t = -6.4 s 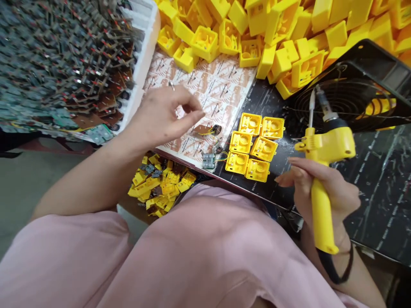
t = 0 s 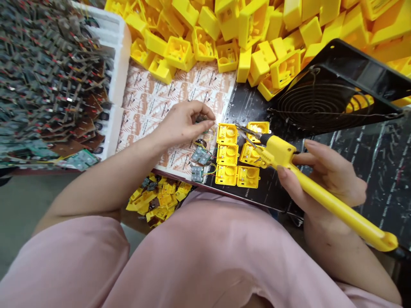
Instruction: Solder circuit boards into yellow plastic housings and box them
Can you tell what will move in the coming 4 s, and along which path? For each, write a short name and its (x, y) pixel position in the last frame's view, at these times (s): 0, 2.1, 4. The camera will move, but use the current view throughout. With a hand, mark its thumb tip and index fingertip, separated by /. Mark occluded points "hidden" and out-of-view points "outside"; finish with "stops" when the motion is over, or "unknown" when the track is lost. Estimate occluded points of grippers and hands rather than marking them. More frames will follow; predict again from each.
yellow soldering iron: (305, 181) (356, 213) (261, 142)
yellow plastic housing: (252, 155) (252, 155) (242, 155)
yellow plastic housing: (258, 130) (258, 130) (244, 133)
left hand: (210, 123)/(212, 119) (235, 153)/(237, 120) (167, 91)/(158, 45)
right hand: (275, 169)/(305, 145) (310, 193)/(362, 175) (240, 158)/(242, 149)

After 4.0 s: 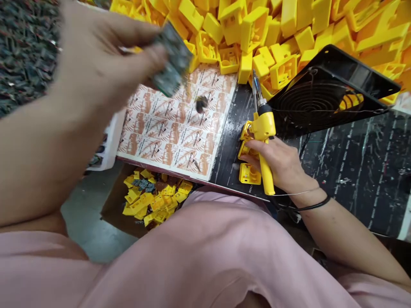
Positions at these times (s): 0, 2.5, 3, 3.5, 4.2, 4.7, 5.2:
yellow soldering iron: (265, 139) hidden (330, 228) (337, 220) (300, 235) (309, 239) (316, 192)
green circuit board with wires: (171, 58) (208, 112) stops
left hand: (175, 89)/(166, 46) (228, 160)/(224, 163) (228, 163)/(225, 159) (225, 167)/(224, 170) (224, 169)/(221, 173) (224, 169)/(220, 173) (228, 169)/(221, 172)

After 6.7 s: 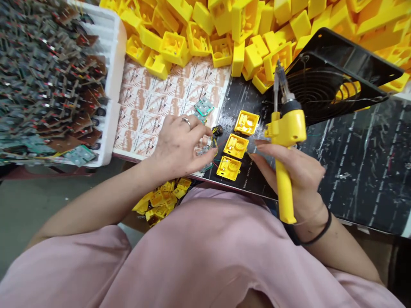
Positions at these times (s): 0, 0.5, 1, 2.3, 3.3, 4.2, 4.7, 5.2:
yellow soldering iron: (284, 150) (314, 190) (315, 202) hidden (302, 192) (281, 150) (272, 130) (259, 105)
green circuit board with wires: (203, 147) hidden hidden hidden hidden hidden hidden (211, 151)
left hand: (215, 146)/(210, 137) (221, 142)/(220, 147) (225, 144)/(222, 150) (223, 146)/(225, 133) (229, 136)/(227, 140) (228, 137)/(225, 144) (229, 134)/(225, 141) (206, 105)/(208, 105)
right hand: (253, 157)/(256, 152) (276, 191)/(279, 177) (284, 190)/(306, 176) unknown

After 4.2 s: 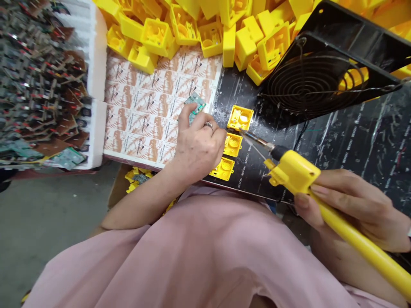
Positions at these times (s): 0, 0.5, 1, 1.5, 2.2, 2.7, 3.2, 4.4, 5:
yellow soldering iron: (275, 148) (265, 126) (252, 98) (248, 111) (249, 110) (315, 159) (309, 176) (305, 176) (297, 175)
yellow plastic housing: (240, 118) (239, 118) (235, 116) (229, 126) stops
green circuit board with wires: (195, 104) (195, 104) (196, 108) (182, 111) (177, 107) hidden hidden hidden hidden
left hand: (219, 134)/(217, 142) (220, 131)/(218, 139) (196, 100)/(200, 100) (183, 97)/(183, 101) (186, 111)/(192, 115) (218, 115)/(220, 119) (218, 116)/(218, 122) (219, 101)/(220, 103) (211, 110)/(211, 115)

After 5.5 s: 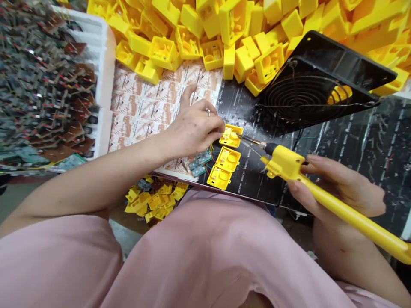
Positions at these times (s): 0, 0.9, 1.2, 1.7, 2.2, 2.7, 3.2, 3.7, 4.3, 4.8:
yellow soldering iron: (311, 188) (311, 193) (310, 186) (323, 182) (277, 134) (247, 103) (239, 95) (258, 121) (292, 168) (307, 168)
yellow plastic housing: hidden hidden hidden hidden (247, 116) (242, 118) (233, 116) (233, 122) stops
yellow plastic housing: (213, 54) (213, 54) (213, 54) (223, 64) (219, 98) (218, 86) stops
green circuit board with wires: (196, 130) (196, 130) (196, 130) (196, 130) (196, 130) (199, 128) (192, 141) hidden hidden hidden
left hand: (219, 130)/(218, 137) (224, 134)/(218, 141) (223, 135)/(216, 140) (219, 68)/(220, 53) (208, 86)/(217, 84) (193, 119)/(203, 122) (198, 124)/(202, 130) (216, 116)/(221, 118) (222, 113)/(224, 117) (222, 114)/(223, 117)
right hand: (282, 179)/(303, 161) (279, 181)/(286, 187) (280, 173)/(296, 160) (292, 172)/(318, 155) unknown

